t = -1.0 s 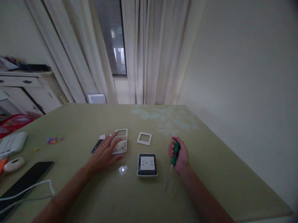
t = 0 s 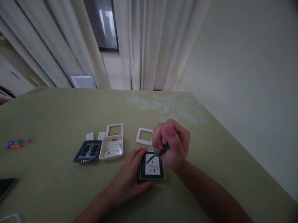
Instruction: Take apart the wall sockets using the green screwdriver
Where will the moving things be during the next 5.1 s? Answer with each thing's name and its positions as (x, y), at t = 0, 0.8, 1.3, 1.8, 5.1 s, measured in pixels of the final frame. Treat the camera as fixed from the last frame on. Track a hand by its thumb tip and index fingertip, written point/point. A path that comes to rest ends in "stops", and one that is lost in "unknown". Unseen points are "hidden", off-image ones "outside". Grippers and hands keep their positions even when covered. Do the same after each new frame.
green screwdriver: (158, 152) (153, 152) (147, 156) (146, 161) (149, 157)
dark-rimmed wall socket with white box: (152, 166) (154, 171) (147, 176) (151, 173) (148, 170)
left hand: (148, 181)/(149, 150) (150, 184)/(150, 153) (150, 180)/(150, 157) (148, 179)/(151, 158) (146, 176)/(147, 152)
right hand: (163, 126)/(163, 145) (157, 130)/(158, 146) (136, 157)/(144, 158) (143, 162)/(141, 160) (142, 159)/(144, 154)

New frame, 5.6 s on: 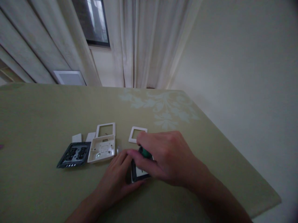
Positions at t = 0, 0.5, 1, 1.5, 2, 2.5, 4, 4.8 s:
green screwdriver: (144, 152) (156, 146) (160, 143) (160, 144) (164, 143) (161, 146) (154, 155) (158, 150)
right hand: (134, 151)/(142, 151) (154, 131)/(156, 134) (158, 129)/(160, 131) (157, 130)/(159, 132) (151, 144)/(164, 141) (152, 138)/(164, 139) (143, 157)/(147, 155) (149, 151)/(154, 151)

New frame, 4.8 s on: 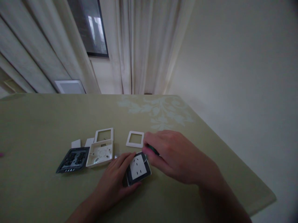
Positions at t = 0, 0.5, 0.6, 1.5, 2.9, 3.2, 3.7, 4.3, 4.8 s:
green screwdriver: (151, 150) (147, 158) (149, 156) (150, 151) (148, 151) (147, 154) (151, 146) (148, 148) (150, 153)
right hand: (142, 151)/(147, 151) (142, 160)/(142, 160) (141, 159)/(146, 157) (139, 152)/(145, 152) (140, 141)/(144, 143) (137, 160)/(135, 150) (134, 149)/(147, 146) (140, 150)/(142, 147) (146, 159)/(142, 151)

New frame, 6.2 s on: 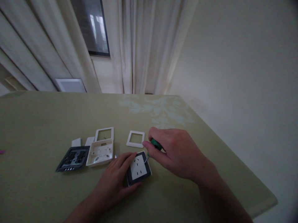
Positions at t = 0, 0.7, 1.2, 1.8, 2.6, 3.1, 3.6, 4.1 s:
green screwdriver: (154, 146) (154, 148) (141, 154) (142, 157) (140, 158) (134, 164) (141, 155) (136, 160)
dark-rimmed wall socket with white box: (138, 168) (138, 168) (139, 170) (140, 170) (140, 170) (138, 173) stops
left hand: (136, 180)/(137, 155) (135, 179)/(138, 154) (137, 181)/(140, 157) (137, 181)/(140, 155) (137, 182)/(141, 156) (137, 180)/(141, 158) (136, 184)/(142, 159) (135, 172)/(141, 163)
right hand: (143, 144)/(152, 146) (144, 139)/(156, 142) (134, 147)/(140, 152) (137, 147)/(143, 152) (136, 151)/(140, 154) (134, 165)/(131, 161) (133, 159)/(139, 154) (138, 160)/(133, 156)

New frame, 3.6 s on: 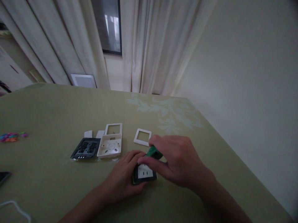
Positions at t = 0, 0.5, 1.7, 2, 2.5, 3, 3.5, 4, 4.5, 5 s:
green screwdriver: (152, 153) (148, 157) (141, 170) (143, 162) (146, 161) (147, 158) (145, 157) (149, 162) (148, 161) (176, 146)
left hand: (141, 181)/(149, 157) (142, 169)/(149, 161) (139, 168)/(138, 169) (136, 167)/(140, 167) (137, 166)/(138, 169) (134, 166)/(138, 164) (136, 163)/(140, 166) (139, 166)/(139, 169) (140, 168)/(144, 164) (142, 182)/(147, 159)
right hand: (145, 155)/(149, 152) (149, 157)/(144, 153) (129, 187)/(135, 169) (130, 172)/(140, 163) (131, 169)/(138, 160) (133, 165)/(140, 156) (133, 165)/(140, 157) (133, 165)/(140, 154) (132, 168)/(138, 157) (170, 131)/(180, 132)

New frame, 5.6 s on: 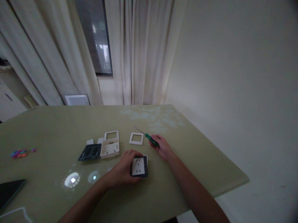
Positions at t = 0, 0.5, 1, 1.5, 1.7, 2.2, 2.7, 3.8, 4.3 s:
green screwdriver: (149, 138) (153, 135) (149, 135) (142, 141) (142, 141) (142, 141) (142, 141) (160, 139) (157, 139)
dark-rimmed wall socket with white box: (139, 166) (138, 163) (134, 156) (134, 156) (135, 155) (134, 156) (134, 157) (137, 165) (138, 166)
left hand: (137, 178)/(142, 158) (138, 174)/(141, 154) (137, 164)/(136, 146) (138, 165)/(137, 146) (137, 164)/(137, 145) (136, 166)/(137, 146) (137, 166)/(138, 146) (136, 174)/(140, 151) (137, 175)/(141, 151)
right hand: (151, 133)/(150, 134) (152, 134)/(152, 133) (147, 138)/(146, 137) (140, 173)/(137, 144) (139, 171)/(138, 145) (138, 173)/(137, 145) (139, 175)/(137, 145) (165, 133)/(167, 131) (162, 135)/(164, 132)

